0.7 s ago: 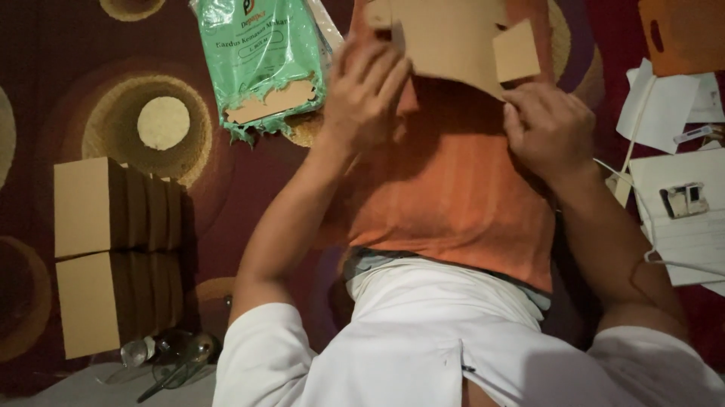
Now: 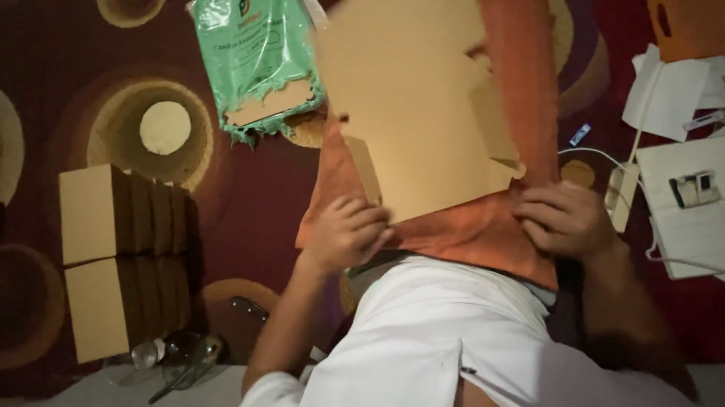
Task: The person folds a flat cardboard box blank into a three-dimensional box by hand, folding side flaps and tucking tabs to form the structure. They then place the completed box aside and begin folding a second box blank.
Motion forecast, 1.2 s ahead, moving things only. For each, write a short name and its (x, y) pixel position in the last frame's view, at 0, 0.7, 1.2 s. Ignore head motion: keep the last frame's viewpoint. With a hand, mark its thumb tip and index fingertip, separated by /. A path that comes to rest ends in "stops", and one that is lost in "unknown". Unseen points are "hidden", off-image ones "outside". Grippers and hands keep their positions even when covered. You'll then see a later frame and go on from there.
flat brown cardboard box blank: (417, 104) (399, 95) (408, 122)
left hand: (393, 225)/(387, 227) (339, 144)/(329, 108) (321, 123)/(320, 122)
right hand: (528, 203)/(521, 207) (474, 127)/(475, 119) (512, 102)/(510, 84)

